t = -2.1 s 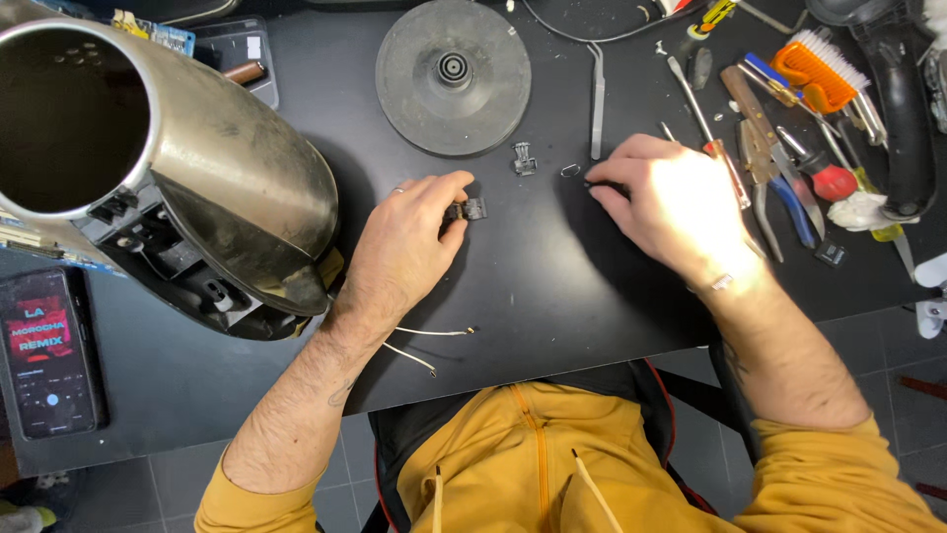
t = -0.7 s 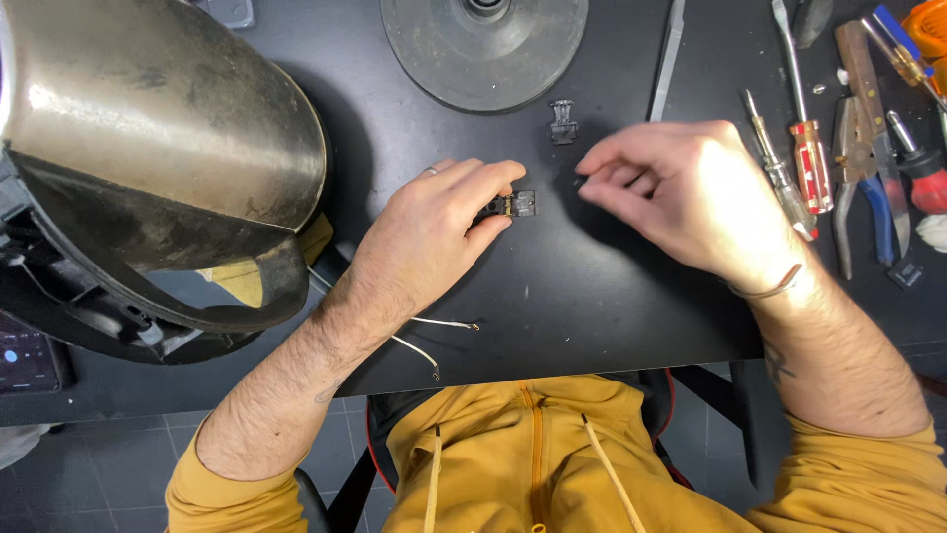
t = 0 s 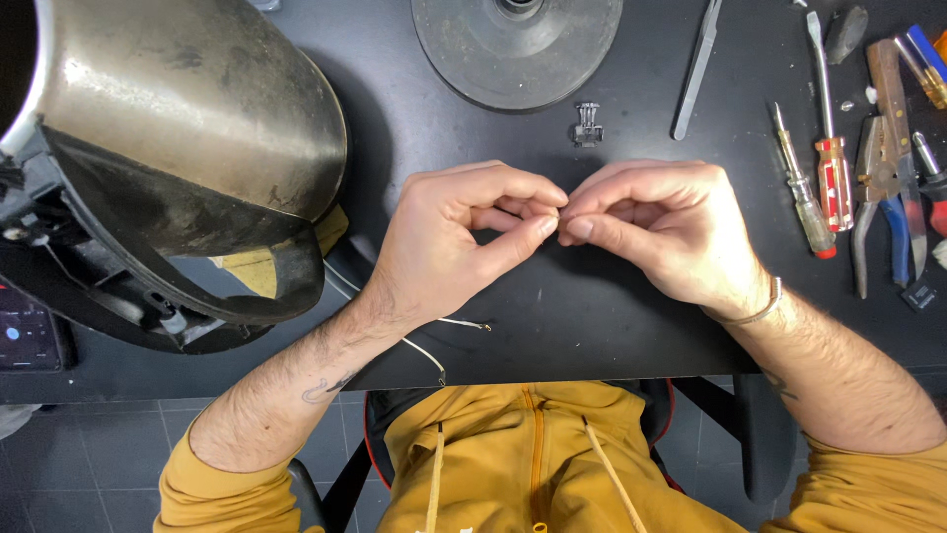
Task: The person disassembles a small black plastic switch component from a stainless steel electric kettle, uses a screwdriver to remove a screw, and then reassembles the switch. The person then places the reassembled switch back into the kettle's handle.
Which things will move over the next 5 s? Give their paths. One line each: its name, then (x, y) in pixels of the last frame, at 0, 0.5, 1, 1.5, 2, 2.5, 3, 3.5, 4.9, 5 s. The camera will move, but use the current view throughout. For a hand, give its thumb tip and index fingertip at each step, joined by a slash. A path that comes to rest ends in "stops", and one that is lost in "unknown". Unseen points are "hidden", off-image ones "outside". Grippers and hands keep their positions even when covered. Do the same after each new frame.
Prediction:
small black plastic switch lever: (587, 126) (587, 126) (587, 126) (587, 126) (587, 126) (586, 136) (594, 148) (592, 147) (553, 208) (552, 208)
left hand: (552, 221)/(565, 208) (562, 229)/(576, 204) (561, 220)/(565, 205) (550, 231)/(552, 213) (556, 222)/(555, 201) (556, 220)/(555, 197) (552, 216)/(553, 197) (547, 216)/(552, 197) (535, 218)/(543, 203) (536, 216)/(541, 203)
right hand: (569, 231)/(568, 223) (566, 218)/(576, 187) (561, 227)/(568, 183) (617, 126)/(608, 116) (592, 166)/(586, 116) (594, 159)/(585, 128) (599, 162)/(595, 142) (591, 162)/(606, 134) (554, 221)/(553, 192) (552, 222)/(554, 192)

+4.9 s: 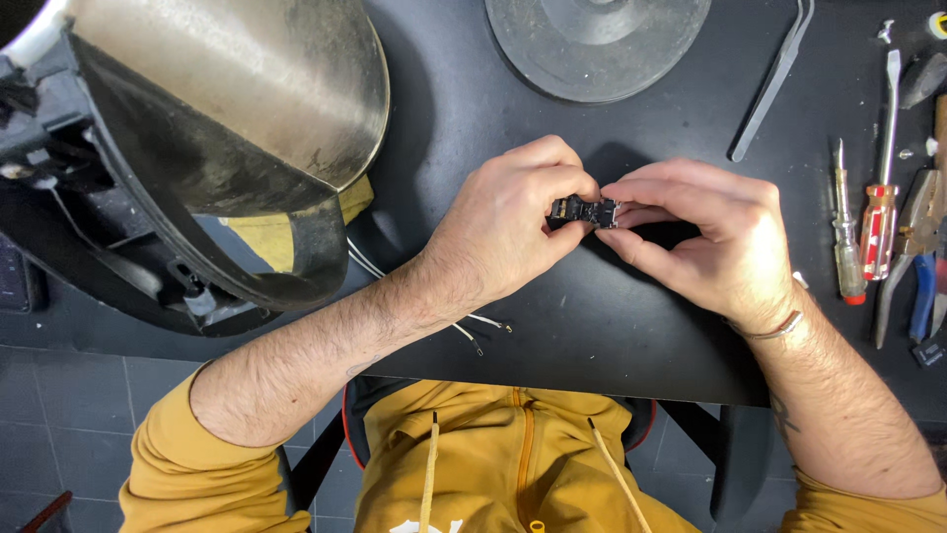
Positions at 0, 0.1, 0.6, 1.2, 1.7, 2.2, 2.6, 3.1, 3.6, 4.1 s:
black plastic switch body: (571, 210) (571, 209) (565, 210) (561, 209) (557, 206) (606, 202) (611, 203) (613, 201) (612, 194) (614, 206)
small black plastic switch lever: (601, 213) (599, 214) (585, 215) (568, 206) (569, 204) (621, 197) (626, 198) (628, 195) (626, 189) (633, 200)
left hand: (577, 220)/(590, 206) (578, 218)/(587, 206) (574, 218)/(578, 210) (559, 216)/(578, 209) (561, 212)/(565, 199) (615, 229)/(622, 188) (620, 233)/(627, 184) (620, 228)/(620, 179) (606, 217)/(615, 158) (616, 231)/(639, 177)
right hand: (601, 228)/(607, 197) (599, 228)/(608, 197) (591, 228)/(605, 209) (583, 215)/(581, 207) (582, 214)/(573, 200) (614, 235)/(621, 181) (621, 223)/(628, 181) (622, 212)/(629, 183) (622, 212)/(621, 176) (622, 214)/(628, 181)

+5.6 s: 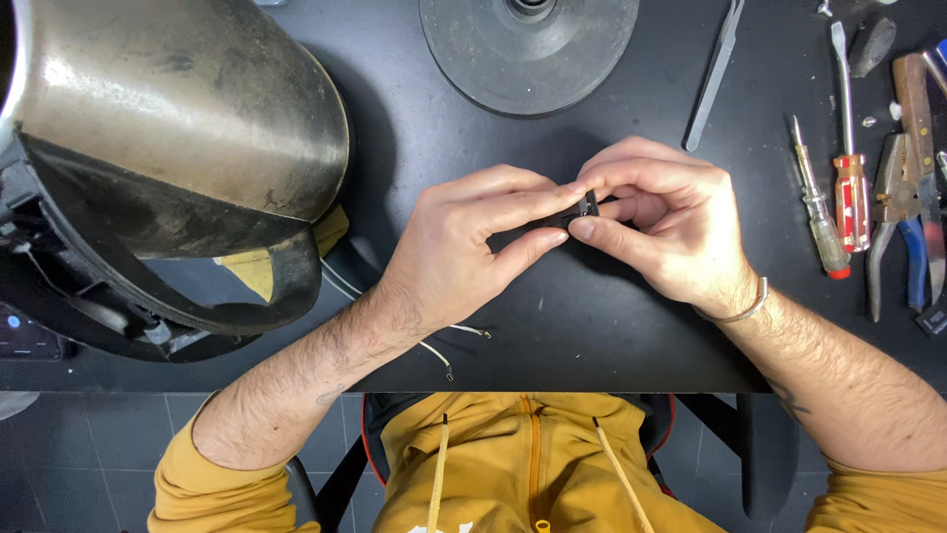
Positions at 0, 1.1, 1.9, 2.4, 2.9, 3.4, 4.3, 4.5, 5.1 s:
small black plastic switch lever: (587, 203) (575, 189) (573, 192) (570, 193) (574, 196) (581, 213) (585, 212) stops
left hand: (565, 229)/(583, 190) (555, 213)/(571, 174) (557, 218)/(571, 177) (555, 218)/(571, 180) (553, 217)/(567, 180) (561, 227)/(558, 185) (561, 223)/(558, 203) stops
right hand: (570, 224)/(573, 194) (568, 220)/(565, 171) (569, 217)/(567, 177) (567, 214)/(565, 182) (566, 217)/(565, 179) (576, 220)/(584, 191) (579, 221)/(589, 192) (589, 212)/(592, 192) (594, 214)/(600, 189)

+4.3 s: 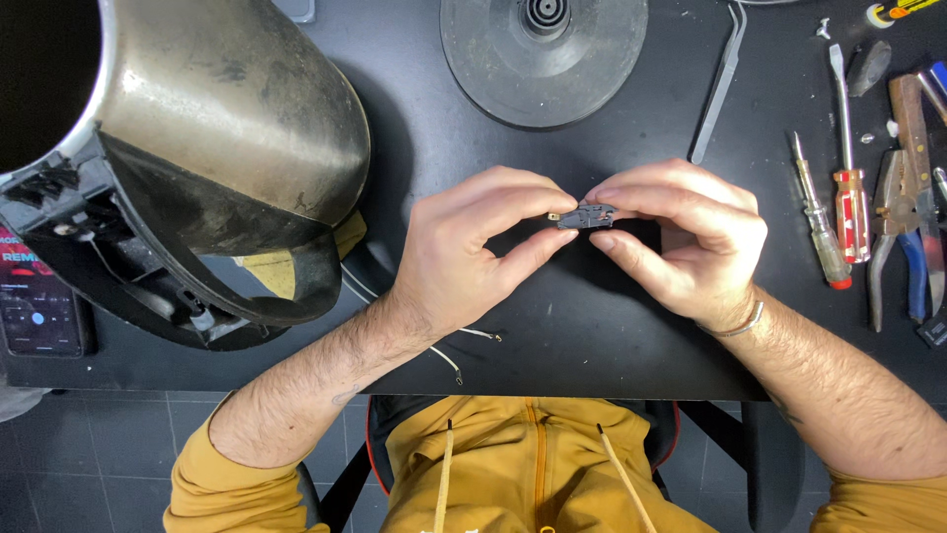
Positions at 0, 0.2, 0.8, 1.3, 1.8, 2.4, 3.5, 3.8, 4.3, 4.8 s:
black plastic switch body: (583, 218) (586, 217) (587, 215) (587, 214) (593, 207) (588, 229) (602, 221) (602, 222) (609, 221) (611, 226)
small black plastic switch lever: (596, 216) (599, 214) (600, 214) (601, 212) (606, 205) (600, 224) (614, 218) (616, 219) stops
left hand: (574, 226)/(571, 207) (575, 228)/(573, 204) (573, 223)/(574, 202) (569, 222)/(573, 202) (575, 238)/(572, 183) (578, 237)/(580, 212) (576, 231)/(562, 227) (573, 229)/(561, 225) (575, 239)/(571, 231) (570, 243)/(571, 239)
right hand: (590, 225)/(600, 198) (600, 217)/(603, 198) (605, 219)/(611, 195) (595, 222)/(611, 195) (602, 225)/(616, 182) (596, 250)/(602, 195) (614, 220)/(639, 215) (624, 226)/(648, 218) (636, 217)/(651, 216) (641, 223)/(657, 223)

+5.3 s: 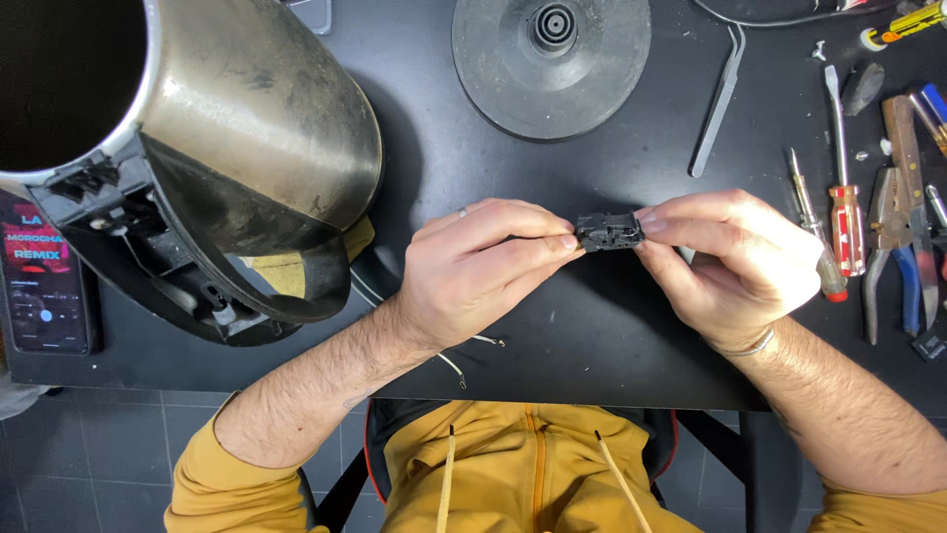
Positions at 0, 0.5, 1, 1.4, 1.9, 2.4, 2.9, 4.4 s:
small black plastic switch lever: (618, 225) (620, 228) (621, 232) (619, 232) (620, 234) (619, 231) (614, 231) (613, 246)
left hand: (572, 249)/(569, 246) (572, 252)/(572, 254) (569, 255)/(569, 259) (574, 253)/(569, 250) (573, 251)/(572, 250) (574, 250)/(578, 244) (582, 251)/(588, 238) (586, 253)/(582, 232)
right hand: (636, 227)/(655, 233) (638, 229)/(655, 233) (642, 227)/(653, 234) (636, 236)/(651, 234) (640, 243)/(647, 240) (619, 244)/(639, 221) (589, 261)/(594, 213) (591, 261)/(607, 220)

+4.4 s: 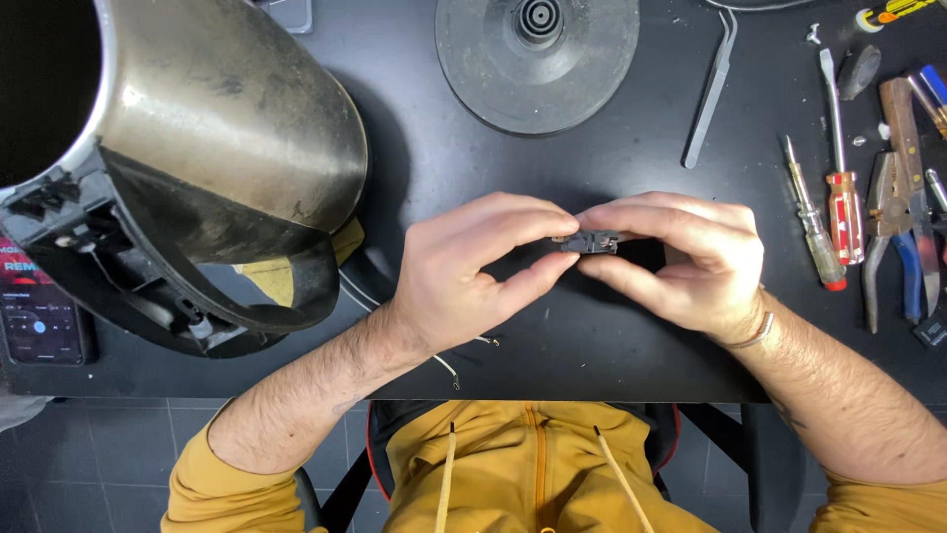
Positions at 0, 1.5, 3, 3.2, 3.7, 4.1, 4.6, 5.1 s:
black plastic switch body: (589, 243) (597, 242) (557, 330) (464, 381) (384, 372) (355, 391) (354, 397) (349, 409)
small black plastic switch lever: (602, 241) (609, 239) (568, 325) (467, 372) (374, 364) (342, 384) (345, 391) (339, 403)
white wire with metal terminal: (482, 339) (482, 339) hidden hidden (430, 387) (389, 430) (384, 438) (380, 446)
left hand: (574, 250)/(570, 229) (572, 248)/(577, 230) (528, 363)/(527, 296) (456, 413)/(446, 345) (389, 392)/(380, 352) (359, 412)/(335, 359) (372, 414)/(337, 363) (373, 420)/(325, 377)
right hand: (582, 256)/(597, 215) (602, 252)/(599, 220) (561, 358)/(584, 265) (538, 373)/(543, 321) (442, 384)/(435, 375) (389, 429)/(388, 433) (381, 431)/(385, 440) (383, 429)/(374, 446)

